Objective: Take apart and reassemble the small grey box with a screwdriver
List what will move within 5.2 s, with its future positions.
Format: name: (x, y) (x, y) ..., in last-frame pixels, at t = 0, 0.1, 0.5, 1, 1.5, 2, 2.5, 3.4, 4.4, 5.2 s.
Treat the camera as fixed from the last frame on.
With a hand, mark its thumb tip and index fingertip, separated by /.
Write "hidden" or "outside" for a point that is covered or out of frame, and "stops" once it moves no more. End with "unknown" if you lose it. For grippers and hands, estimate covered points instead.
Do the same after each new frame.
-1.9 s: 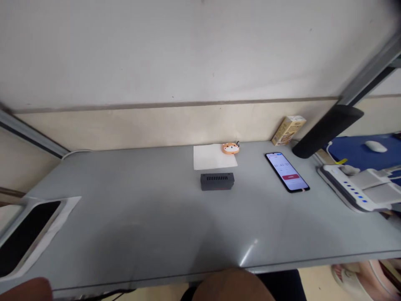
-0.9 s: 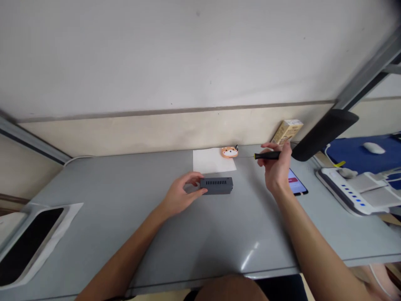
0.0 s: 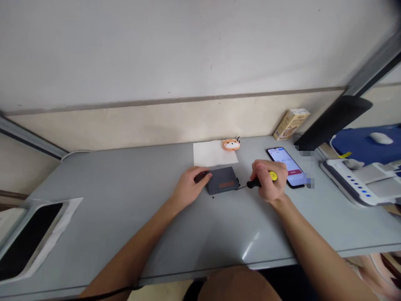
black and yellow screwdriver: (256, 182) (254, 182) (249, 185) (239, 186) (249, 172) (255, 164) stops
left hand: (210, 175)/(212, 172) (211, 178)/(211, 169) (212, 183)/(215, 170) (211, 186)/(216, 182) (215, 190)/(217, 191) (201, 159)/(202, 159) (206, 170)/(208, 166) (205, 170)/(209, 169) (204, 164)/(206, 165) (201, 163)/(203, 164)
right hand: (257, 166)/(256, 184) (258, 165)/(256, 183) (252, 167)/(248, 186) (241, 167)/(238, 187) (258, 152)/(248, 169) (264, 148)/(256, 161) (271, 146)/(261, 159) (273, 146)/(261, 159) (270, 147)/(261, 159) (268, 147)/(259, 160)

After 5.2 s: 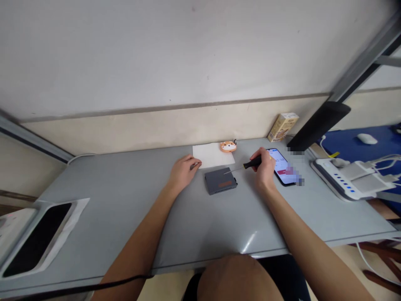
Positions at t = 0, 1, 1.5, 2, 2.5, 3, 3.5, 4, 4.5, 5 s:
black and yellow screwdriver: (252, 163) (252, 160) (243, 169) (243, 169) (251, 162) (240, 164) (243, 161) (246, 160) (250, 162) (254, 174)
grey box cover with red lettering: (221, 181) (216, 184) (200, 191) (201, 191) (219, 195) (217, 194) (217, 194) (217, 194) (217, 196) (219, 183)
left hand: (200, 164)/(202, 165) (207, 183)/(217, 181) (201, 173)/(212, 175) (211, 180)/(215, 178) (214, 177)/(218, 181) (212, 176)/(214, 171) (199, 159)/(199, 159) (198, 155)/(197, 157) (210, 213)/(222, 184) (215, 197)/(218, 173)
right hand: (261, 148)/(253, 160) (263, 147)/(253, 158) (248, 153)/(243, 167) (248, 155)/(243, 168) (261, 151)/(253, 158) (249, 151)/(241, 161) (252, 149)/(246, 157) (255, 148)/(248, 156) (259, 149)/(253, 158) (260, 158)/(256, 172)

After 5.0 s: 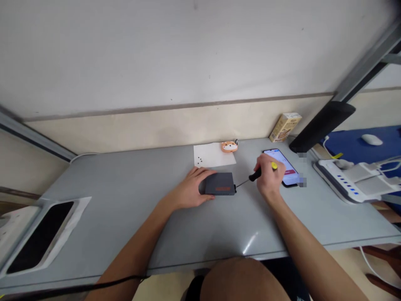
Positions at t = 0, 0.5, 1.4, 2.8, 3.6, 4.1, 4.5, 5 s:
black and yellow screwdriver: (255, 176) (257, 176) (236, 180) (242, 177) (242, 177) (238, 182) (239, 179) (252, 165)
grey box cover with red lettering: (219, 184) (223, 183) (229, 180) (243, 178) stops
grey box base tray: hidden hidden (209, 183) (217, 184) (215, 184) stops
green circuit board: hidden hidden (210, 180) (220, 183) (217, 182) stops
left hand: (215, 198)/(218, 174) (217, 198)/(218, 172) (213, 198)/(217, 171) (219, 190)/(223, 178) (211, 189)/(216, 176) (210, 188)/(214, 185) (213, 192)/(215, 189) (210, 171)/(212, 173)
right hand: (261, 159)/(257, 174) (274, 161)/(259, 175) (243, 167)/(236, 180) (252, 163)/(244, 177) (251, 163)/(243, 178) (244, 166)/(238, 181) (250, 162)/(240, 178) (268, 152)/(254, 161)

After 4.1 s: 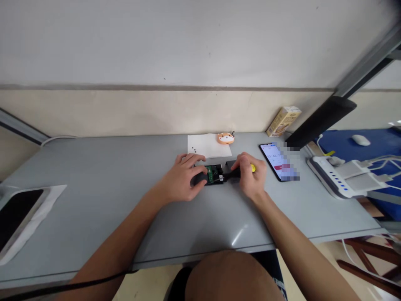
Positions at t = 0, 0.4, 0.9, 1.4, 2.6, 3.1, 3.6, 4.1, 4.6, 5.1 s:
black and yellow screwdriver: (234, 174) (236, 171) (249, 157) (255, 153) (267, 161) (262, 160) (261, 162) (266, 162) (264, 164) (260, 163)
green circuit board: (211, 174) (211, 174) (209, 174) (209, 174) (213, 174) (219, 192) (220, 196) stops
left hand: (204, 180)/(208, 177) (206, 183)/(209, 181) (204, 161)/(206, 165) (220, 148)/(218, 151) (216, 182)/(216, 160) (221, 202)/(224, 181) (214, 204)/(219, 190) (193, 198)/(201, 189) (191, 203)/(199, 186) (189, 201)/(198, 183)
right hand: (242, 156)/(234, 173) (249, 153)/(237, 170) (267, 144)/(251, 154) (272, 143)/(259, 150) (287, 147)/(271, 156) (282, 150)/(264, 157) (282, 154)/(265, 159) (287, 153)/(270, 160) (283, 155)/(269, 162) unknown

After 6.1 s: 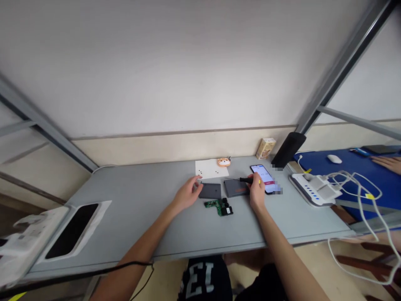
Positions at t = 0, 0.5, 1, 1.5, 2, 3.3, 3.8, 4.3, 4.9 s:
black and yellow screwdriver: (246, 180) (244, 180) (251, 180) (235, 166) (232, 174) (231, 180) (228, 179) (232, 181) (233, 181)
grey box cover with red lettering: (236, 187) (236, 187) (236, 187) (236, 187) (236, 187) (227, 186) (225, 186) stops
left hand: (201, 187)/(202, 181) (199, 187)/(202, 188) (191, 177)/(193, 175) (193, 173)/(196, 170) (194, 174)/(196, 170) (202, 196)/(206, 182) (211, 201)/(214, 191) (209, 193)/(213, 187) (198, 185)/(201, 179)
right hand: (256, 173)/(248, 179) (254, 172)/(247, 179) (262, 171)/(254, 177) (227, 165)/(229, 167) (226, 172)/(225, 173) (223, 182)/(223, 179) (224, 176)/(223, 178) (229, 176)/(229, 177) (230, 178)/(229, 179)

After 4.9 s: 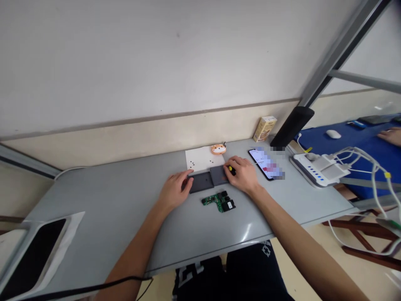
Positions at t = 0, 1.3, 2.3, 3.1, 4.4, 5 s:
black and yellow screwdriver: (231, 170) (232, 170) (234, 178) (235, 179) (237, 180) (232, 208)
left hand: (191, 179)/(193, 172) (191, 180)/(194, 173) (191, 179)/(194, 173) (191, 179)/(195, 175) (189, 179)/(193, 176) (183, 178)/(186, 176)
right hand: (227, 167)/(226, 168) (227, 168)/(225, 169) (229, 177)/(226, 177) (229, 178)/(226, 179) (232, 180)/(228, 178) (223, 220)/(218, 200)

